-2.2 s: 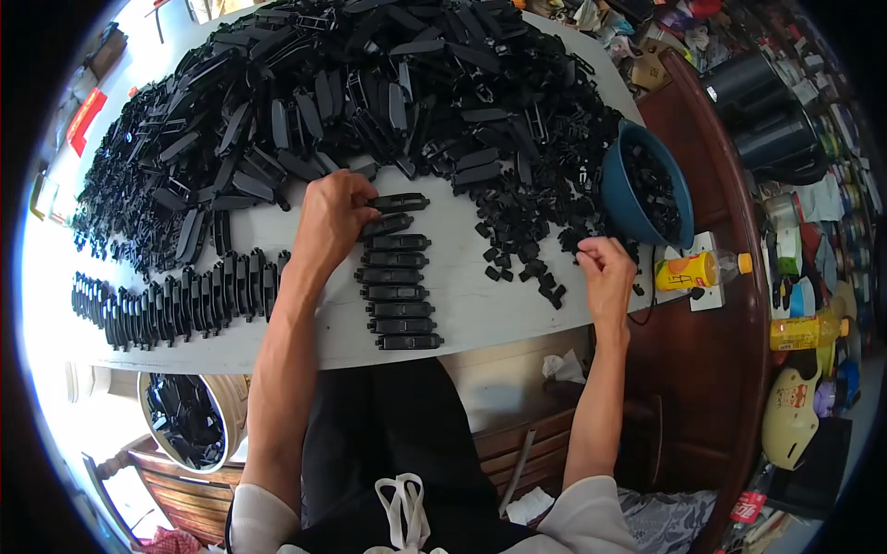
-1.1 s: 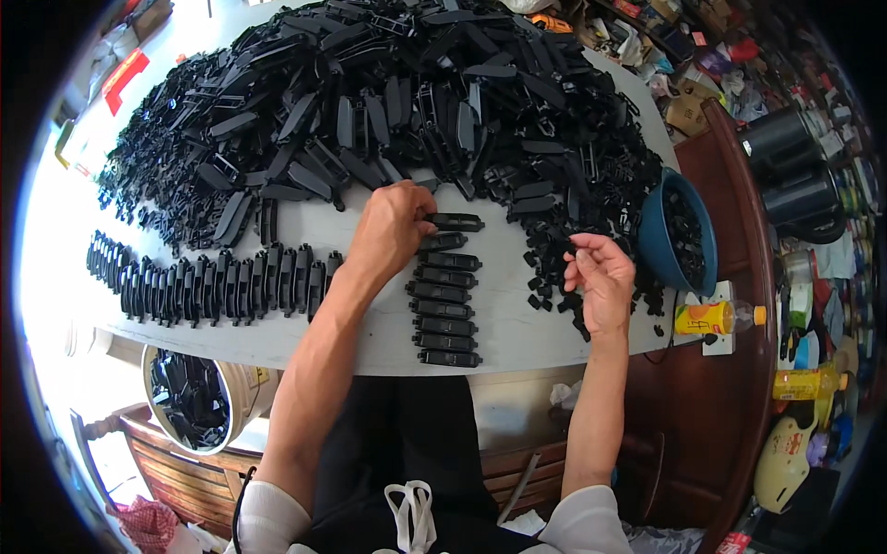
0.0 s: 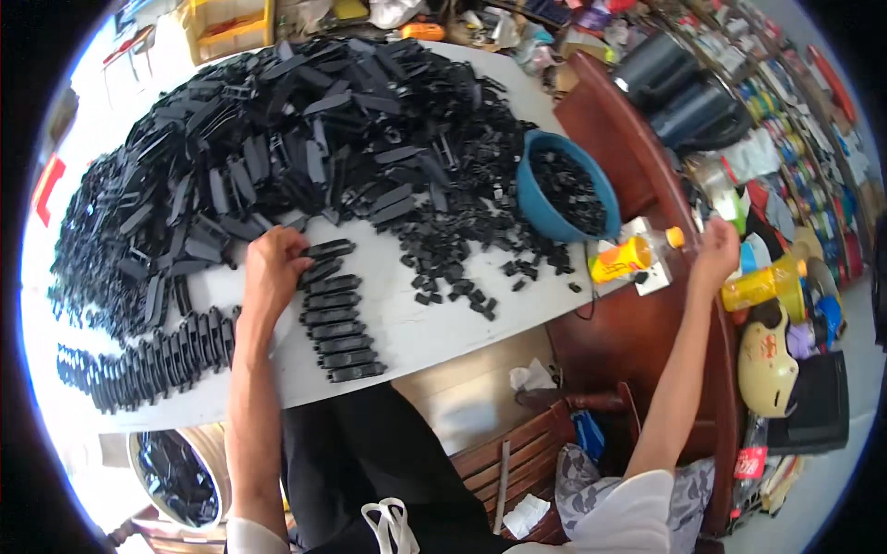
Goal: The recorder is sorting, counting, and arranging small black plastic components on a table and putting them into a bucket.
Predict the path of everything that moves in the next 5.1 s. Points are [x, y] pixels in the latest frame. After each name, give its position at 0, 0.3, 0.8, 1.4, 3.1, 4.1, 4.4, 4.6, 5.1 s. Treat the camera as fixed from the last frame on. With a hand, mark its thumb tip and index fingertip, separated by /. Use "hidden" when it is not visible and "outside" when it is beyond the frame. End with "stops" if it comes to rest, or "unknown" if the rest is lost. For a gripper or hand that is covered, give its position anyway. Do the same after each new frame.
left hand: [306, 265]/[300, 244] [314, 266]/[309, 246] [316, 266]/[309, 248] [322, 264]/[316, 249] stops
right hand: [710, 221]/[709, 222] [503, 246]/[515, 251] [460, 253]/[471, 243] [357, 248]/[349, 237] [367, 243]/[359, 236] [369, 224]/[360, 219] [364, 240]/[359, 227] [356, 243]/[353, 240] [358, 241]/[354, 239]

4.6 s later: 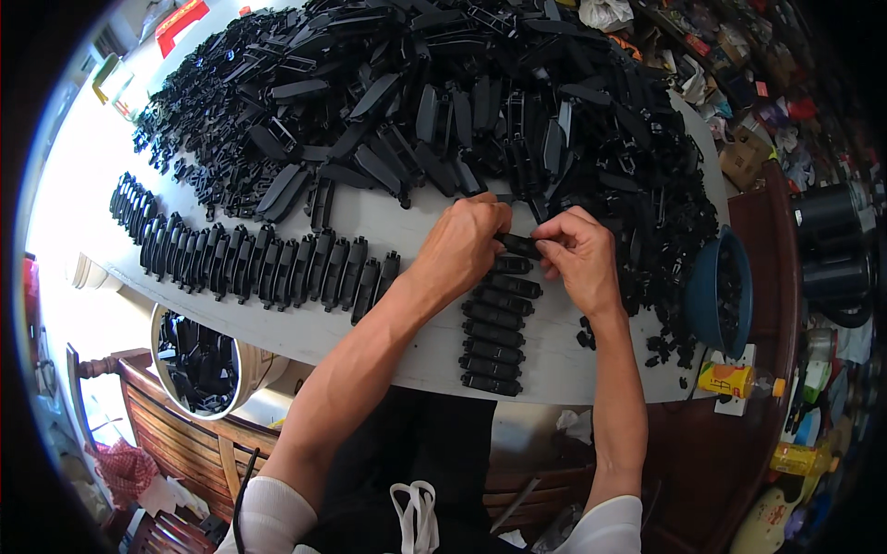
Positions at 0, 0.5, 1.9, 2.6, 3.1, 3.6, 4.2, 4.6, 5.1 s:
short row of black plastic parts: [496, 327] [496, 327] [496, 327] [496, 327] [496, 327] [495, 328] [498, 317] [477, 308] [475, 300]
left hand: [490, 247]/[494, 231] [489, 246]/[494, 231] [491, 247]/[496, 232] [487, 248]/[495, 233] [476, 221]/[489, 211] [474, 267]/[491, 239] [461, 378]/[488, 358] [417, 348]/[441, 315] [409, 325]/[431, 287]
right hand: [537, 244]/[538, 240] [539, 243]/[539, 240] [539, 247]/[542, 241] [542, 247]/[538, 241] [539, 240]/[540, 234] [540, 245]/[540, 242] [542, 268]/[550, 262] [542, 307]/[559, 311] [523, 311]/[540, 312]

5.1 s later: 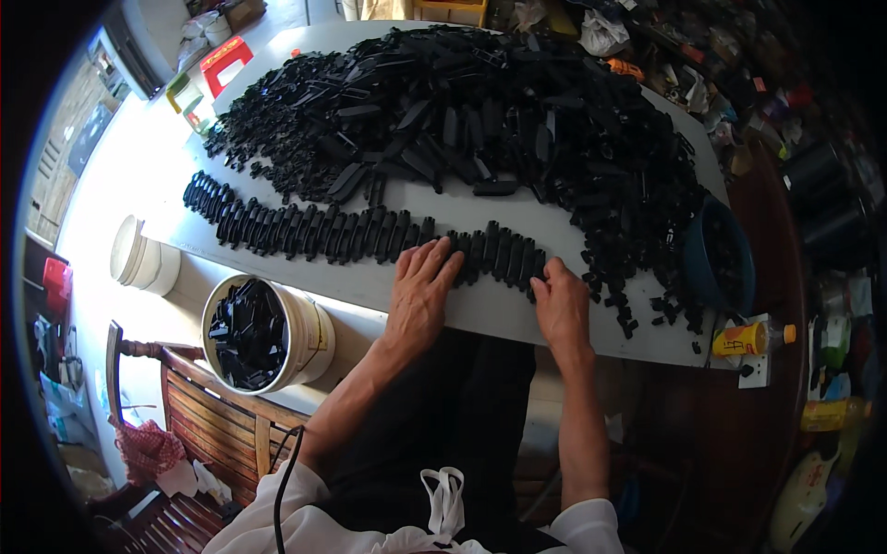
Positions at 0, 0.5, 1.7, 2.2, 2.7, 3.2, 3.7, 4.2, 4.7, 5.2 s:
gray pipe: hidden hidden [554, 501] [581, 425] [601, 367] [606, 365] [606, 357] [615, 355] [594, 354] [592, 366]
short row of black plastic parts: [492, 255] [494, 262] [474, 252] [475, 257] [479, 255] [479, 255] [479, 255] hidden hidden hidden
long black plastic part: hidden hidden hidden [521, 282] [562, 294] [559, 299] [559, 295] [584, 303] stops
long black plastic part: hidden hidden hidden hidden [526, 258] [526, 258] [526, 258] [529, 258] [535, 278] [541, 298]
left hand: [442, 281]/[458, 249] [490, 292]/[501, 261] [527, 280]/[524, 254] [551, 290]/[550, 280] [539, 304]/[554, 286] [535, 311]/[535, 295] [534, 312]/[535, 299] [534, 287]/[539, 266] [518, 297]/[528, 281] [526, 307]/[537, 290]
right hand: [536, 278]/[550, 277] [582, 307]/[583, 303] [525, 508]/[530, 504] [585, 426]/[581, 429] [596, 382]/[590, 389] [599, 367]/[601, 371] [600, 363]/[604, 369] [611, 360]/[610, 371] [591, 357]/[593, 369] [591, 372]/[593, 384]

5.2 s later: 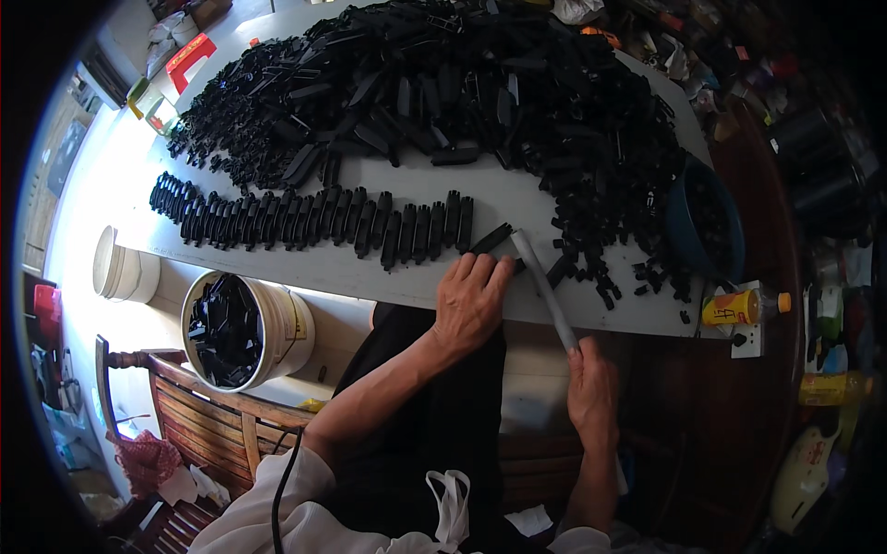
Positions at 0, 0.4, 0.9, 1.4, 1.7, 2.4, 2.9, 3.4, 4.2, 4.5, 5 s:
gray pipe: [570, 343] [570, 347] [583, 334] [568, 325] [593, 312] [556, 316] [555, 323] [568, 323] [556, 302] [549, 315] [567, 287]
long black plastic part: [491, 240] [491, 240] [491, 240] [499, 247] [500, 245] [472, 230] [485, 252] [523, 256] hidden hidden hidden
long black plastic part: hidden hidden hidden hidden hidden [462, 215] [460, 216] [460, 216] [477, 240] [477, 240] hidden
left hand: [499, 281]/[509, 262] [503, 282]/[509, 253] [488, 253]/[482, 242] [491, 261]/[485, 251] [495, 260]/[491, 253] [475, 262]/[475, 243] [474, 266]/[476, 260] [479, 264]/[479, 261] [468, 254]/[469, 245] [466, 253]/[467, 246] [516, 246]/[508, 230]
right hand: [574, 347]/[577, 359] [573, 354]/[577, 368] [585, 334]/[584, 347] [568, 318]/[574, 330] [595, 314]/[594, 334] [557, 314]/[563, 328] [557, 323]/[563, 338] [570, 325]/[569, 341] [551, 306]/[556, 318] [550, 315]/[553, 331] [548, 291]/[557, 275]

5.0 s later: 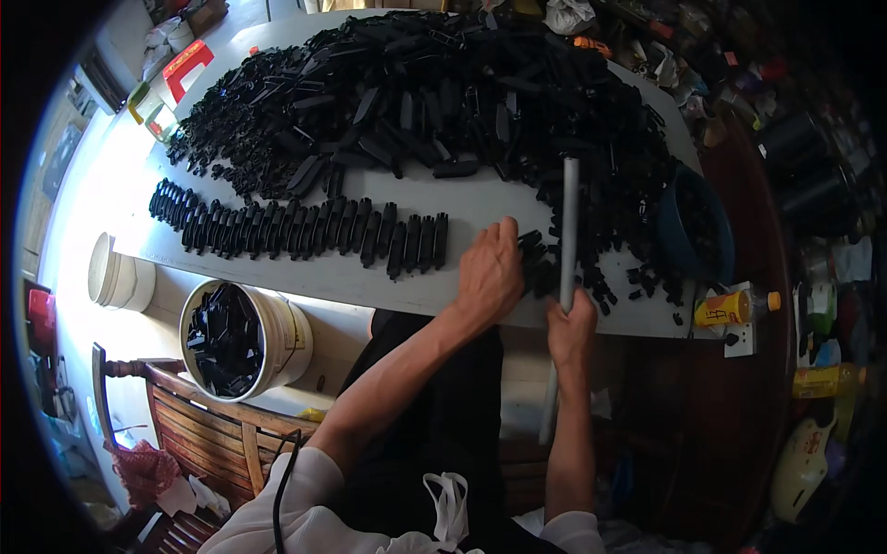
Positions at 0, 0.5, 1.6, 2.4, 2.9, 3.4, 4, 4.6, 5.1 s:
gray pipe: [565, 294] [551, 282] [210, 328] [370, 306] [545, 343] [552, 336] [563, 321] [527, 330] [528, 319]
handful of black plastic parts: [535, 263] [526, 259] [183, 327] hidden hidden hidden hidden hidden hidden
long black plastic part: hidden hidden hidden [413, 251] [448, 239] [478, 268] [481, 267] [497, 268] [497, 268]
long black plastic part: hidden hidden hidden hidden hidden [429, 238] [429, 238] [453, 249] [451, 255]
left hand: [517, 255]/[510, 240] [525, 272]/[513, 229] [184, 326]/[179, 312] [299, 259]/[290, 246] [460, 266]/[458, 234] [473, 281]/[474, 258] [479, 281]/[480, 261] [453, 279]/[450, 252] [454, 274]/[453, 260]
right hand: [547, 298]/[556, 283] [533, 279]/[544, 277] [195, 335]/[190, 315] [351, 331]/[351, 310] [537, 358]/[535, 345] [542, 335]/[553, 339] [556, 326]/[564, 339] [519, 328]/[532, 338] [514, 306]/[528, 313]

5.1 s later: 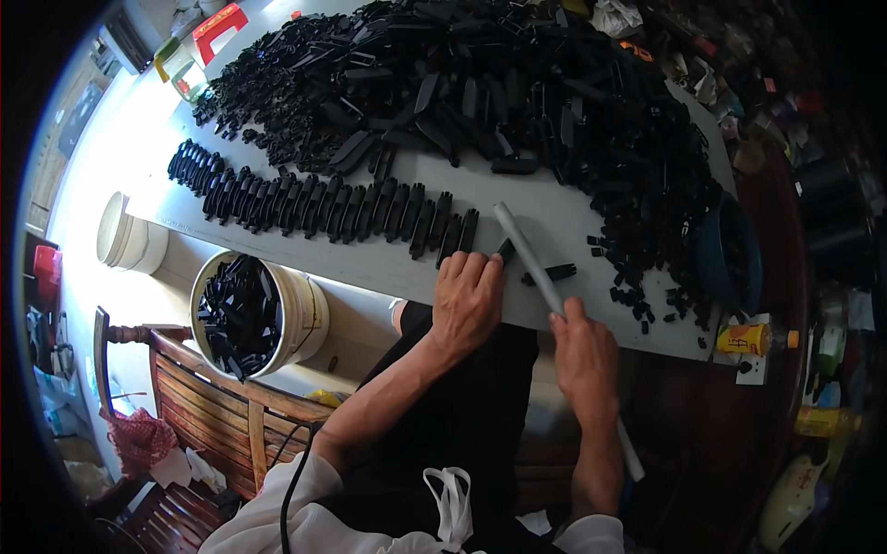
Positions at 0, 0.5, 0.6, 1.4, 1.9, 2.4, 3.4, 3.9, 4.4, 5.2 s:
gray pipe: [568, 328] [587, 315] [569, 315] [562, 314] [572, 312] [566, 299] [538, 309] [536, 295] [544, 288] [600, 338]
long black plastic part: [502, 255] [532, 259] [532, 259] [532, 259] [532, 259] [532, 259] [532, 259] [532, 259] [532, 259] hidden
long black plastic part: [467, 231] [468, 230] [464, 229] [481, 235] [508, 245] [508, 245] [508, 245] [508, 245] [508, 245] hidden
long black plastic part: hidden hidden hidden [463, 235] [471, 235] [472, 233] [526, 249] [526, 249] [526, 249] hidden
long black plastic part: hidden hidden hidden [441, 218] [441, 218] [441, 218] [450, 222] [459, 223] [461, 223] [507, 236]
left hand: [499, 274]/[500, 259] [481, 269]/[473, 239] [474, 265]/[467, 238] [474, 261]/[479, 248] [476, 271]/[488, 242] [467, 267]/[477, 243] [456, 254]/[455, 238] [458, 260]/[459, 254] [455, 255]/[460, 245] [525, 277]/[525, 262]
right hand: [556, 313]/[568, 321] [582, 315]/[587, 332] [567, 314]/[576, 329] [551, 299]/[563, 314] [567, 309]/[575, 324] [555, 299]/[565, 314] [532, 301]/[545, 315] [525, 278]/[539, 292] [532, 277]/[544, 292] [597, 336]/[591, 356]

